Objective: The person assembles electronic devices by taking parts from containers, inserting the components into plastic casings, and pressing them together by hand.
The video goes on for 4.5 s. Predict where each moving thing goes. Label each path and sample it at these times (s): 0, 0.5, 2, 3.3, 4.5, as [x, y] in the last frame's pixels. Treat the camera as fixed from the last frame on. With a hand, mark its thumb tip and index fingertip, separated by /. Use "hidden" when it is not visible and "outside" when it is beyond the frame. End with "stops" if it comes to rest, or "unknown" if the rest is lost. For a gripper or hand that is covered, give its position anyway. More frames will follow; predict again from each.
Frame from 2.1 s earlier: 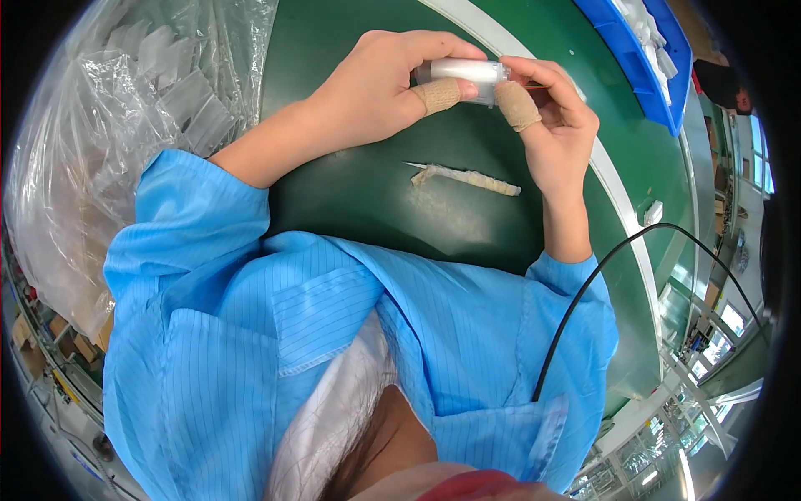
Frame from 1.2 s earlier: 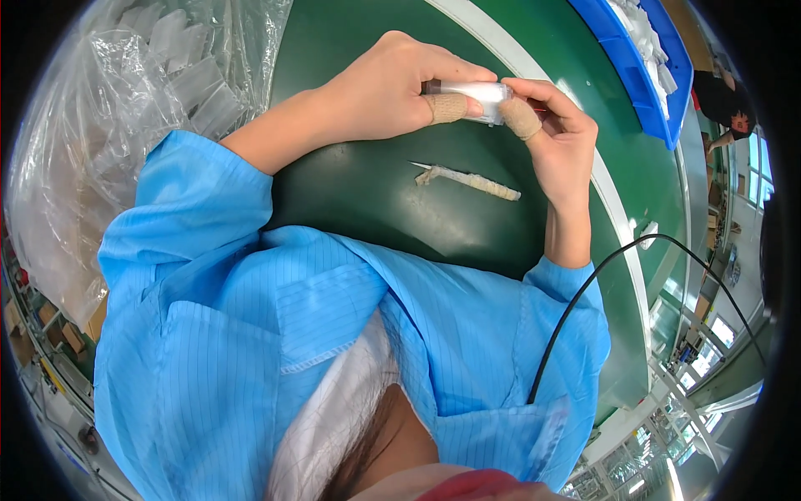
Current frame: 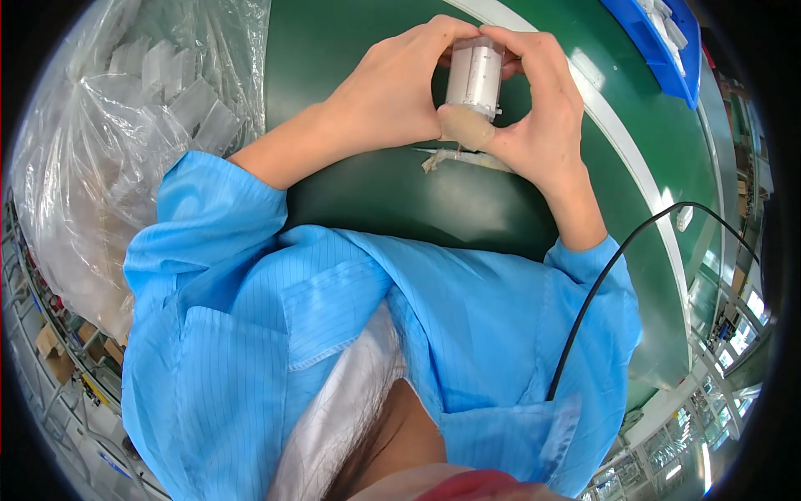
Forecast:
white device in clear casing: [474, 79] [480, 88] [452, 91] [453, 82] [525, 60]
left hand: [474, 119]/[481, 36] [474, 147]/[477, 53] [482, 128]/[481, 54] [469, 119]/[468, 56] [489, 115]/[497, 21]
right hand: [447, 105]/[479, 28] [457, 146]/[478, 41] [470, 142]/[488, 35] [456, 122]/[472, 41] [527, 88]/[534, 26]

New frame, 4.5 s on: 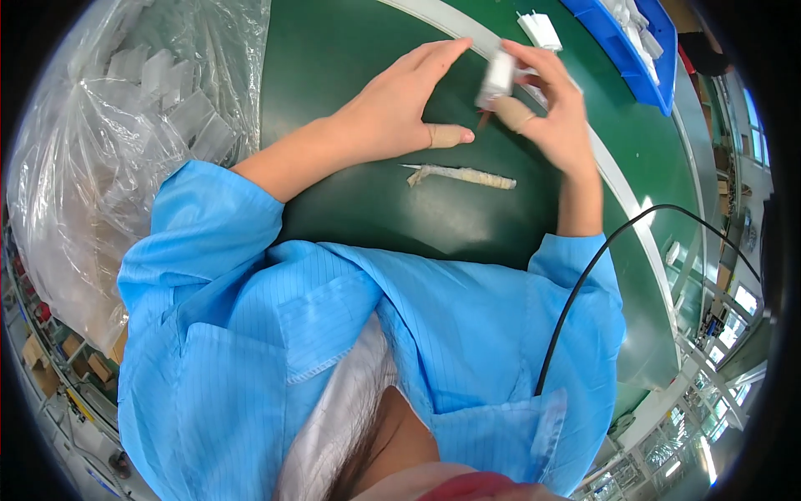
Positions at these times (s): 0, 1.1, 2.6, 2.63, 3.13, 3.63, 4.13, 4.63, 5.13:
white device in clear casing: [497, 80] [625, 141] stops
white wired component: [541, 31] [485, 58] [512, 60] [509, 57] [494, 53] [482, 76] [431, 28] [414, 36] [429, 39]
clear plastic casing: hidden hidden [451, 65] [449, 62] [463, 59] [483, 97] [440, 33] [437, 39] [435, 44]
tape-wrapped tweezers: [461, 174] [461, 174] [461, 174] [461, 174] [461, 174] [461, 174] [455, 182] [450, 162] [517, 102]
left hand: [466, 132]/[474, 44] [152, 81]/[152, 48] [451, 91]/[466, 48] [452, 87]/[466, 49] [473, 92]/[478, 45] [469, 158]/[503, 50] [438, 75]/[441, 3] [437, 79]/[451, 13] [441, 83]/[446, 22]
right hand: [502, 105]/[509, 47] [501, 85]/[497, 37] [507, 64]/[508, 39] [506, 61]/[509, 35] [520, 52]/[492, 43] [524, 60]/[449, 59] [445, 185]/[436, 164] [441, 161]/[437, 150] [505, 105]/[500, 79]

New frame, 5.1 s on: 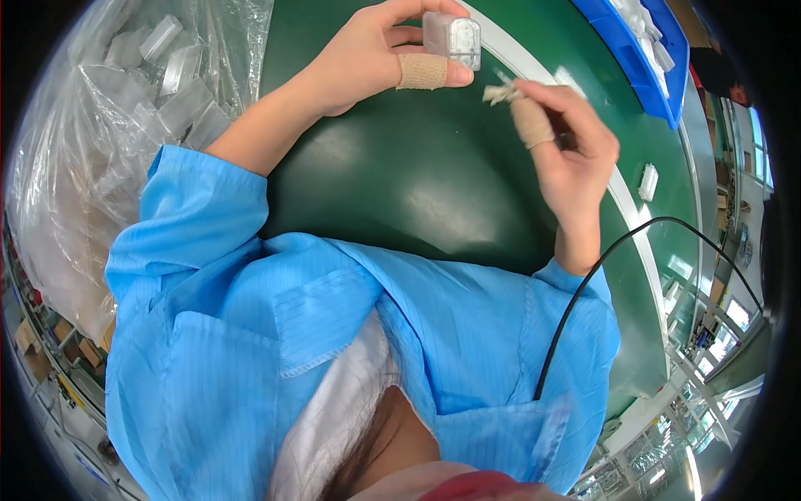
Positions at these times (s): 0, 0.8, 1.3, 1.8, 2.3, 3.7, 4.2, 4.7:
white wired component: [453, 36] [448, 34] [450, 42] [453, 43] [444, 50] [448, 63] [452, 68] [457, 69]
clear plastic casing: [452, 41] [450, 39] [452, 46] [456, 48] [446, 54] [444, 67] [448, 71] [453, 70]
tape-wrapped tweezers: [533, 109] [517, 88] [518, 90] [517, 101] [503, 105] [478, 170] stops
left hand: [456, 83]/[464, 19] [465, 84]/[458, 13] [474, 91]/[459, 22] [467, 98]/[464, 13] [456, 100]/[459, 15] [456, 83]/[464, 50] [462, 86]/[474, 57] [467, 86]/[481, 55]
right hand: [520, 111]/[518, 84] [513, 103]/[507, 71] [512, 90]/[504, 70] [510, 110]/[507, 87] [501, 111]/[493, 89] [477, 83]/[481, 47] [485, 87]/[487, 53] [490, 93]/[496, 53]

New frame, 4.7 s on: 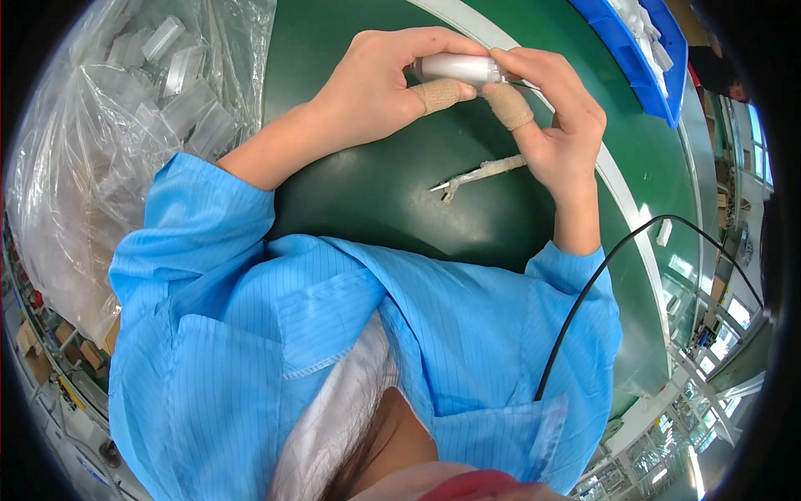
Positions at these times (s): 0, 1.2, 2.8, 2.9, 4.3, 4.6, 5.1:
white wired component: [459, 69] [472, 99] [468, 88] [472, 87] [572, 27] [592, 65] [592, 65]
clear plastic casing: [456, 70] [472, 96] [467, 86] [471, 84] [572, 26] [592, 65] [592, 65]
tape-wrapped tweezers: [483, 172] [483, 172] [483, 172] [483, 172] [483, 172] [478, 178] [393, 107]
left hand: [469, 86]/[483, 55] [458, 131]/[484, 53] [459, 122]/[475, 55] [459, 121]/[475, 54] [478, 69]/outside unknown
right hand: [491, 93]/[497, 54] [441, 128]/[477, 54] [454, 109]/[474, 50] [454, 108]/[475, 49] [546, 57]/[573, 20] [470, 185]/[463, 142] [392, 99]/[374, 89]

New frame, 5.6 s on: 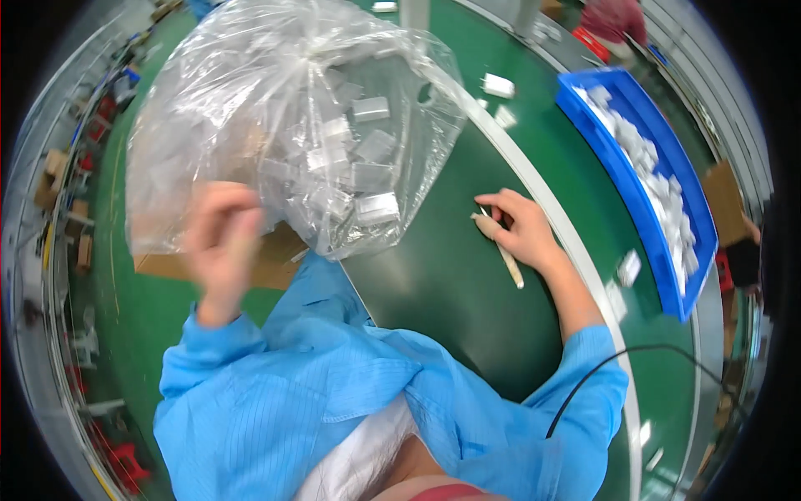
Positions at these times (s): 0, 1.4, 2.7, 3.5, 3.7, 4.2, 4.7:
tape-wrapped tweezers: [504, 248] [457, 220] [500, 254] [494, 285] stops
clear plastic bag of casings: [288, 132] [281, 108] [318, 123] stops
white wired component: [498, 85] [498, 85] [498, 85] [538, 122] [554, 129] [578, 212] [571, 212]
clear plastic casing: hidden hidden hidden hidden [507, 115] [530, 199] [534, 207]
right hand: [482, 224]/[482, 204] [342, 219]/[354, 218] [491, 266]/[485, 255] [527, 111]/[550, 128] [555, 125]/[546, 124] [565, 216]/[562, 205] [559, 214]/[555, 203]

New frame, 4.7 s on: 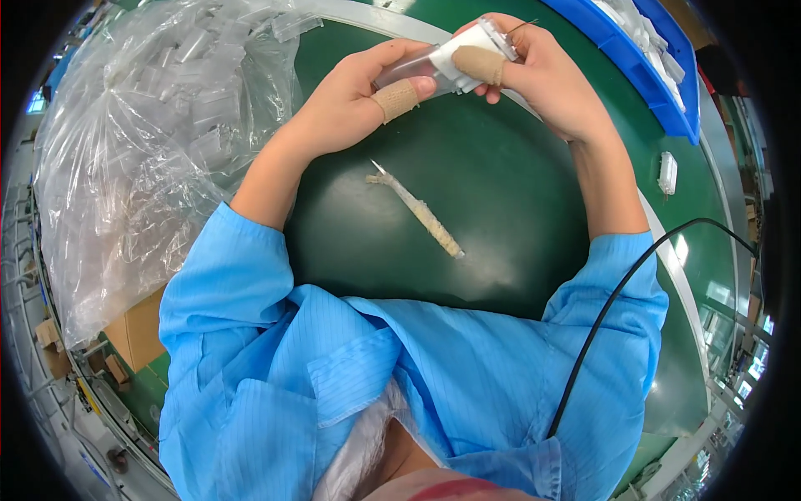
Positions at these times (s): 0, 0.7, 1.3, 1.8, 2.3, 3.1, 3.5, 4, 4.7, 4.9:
tape-wrapped tweezers: [419, 209] [419, 209] [419, 209] [419, 209] [398, 229] [491, 113] [493, 125] [490, 117] [494, 96] [498, 103]
white wired component: [473, 53] [463, 42] [462, 56] [383, 46] [409, 50] [416, 71] [417, 77] [420, 72] [426, 72] [426, 74]
clear plastic casing: [423, 73] [414, 67] [441, 81] [382, 52] [407, 56] [418, 76] [423, 83] [423, 75] stops
left hand: [430, 91]/[436, 59] [429, 80]/[429, 55] [438, 153]/[447, 32] [407, 89]/[383, 8] [408, 99]/[407, 34] [429, 118]/[419, 34] [441, 128]/[433, 39] [437, 124]/[426, 39] [447, 125]/[438, 44] [452, 123]/[435, 47]
right hand: [464, 63]/[454, 52] [454, 49]/[452, 25] [488, 39]/[443, 47] [401, 145]/[416, 128] [413, 237]/[403, 223] [484, 113]/[476, 89] [487, 133]/[477, 109] [480, 124]/[473, 108] [481, 104]/[480, 98] [485, 112]/[489, 108]

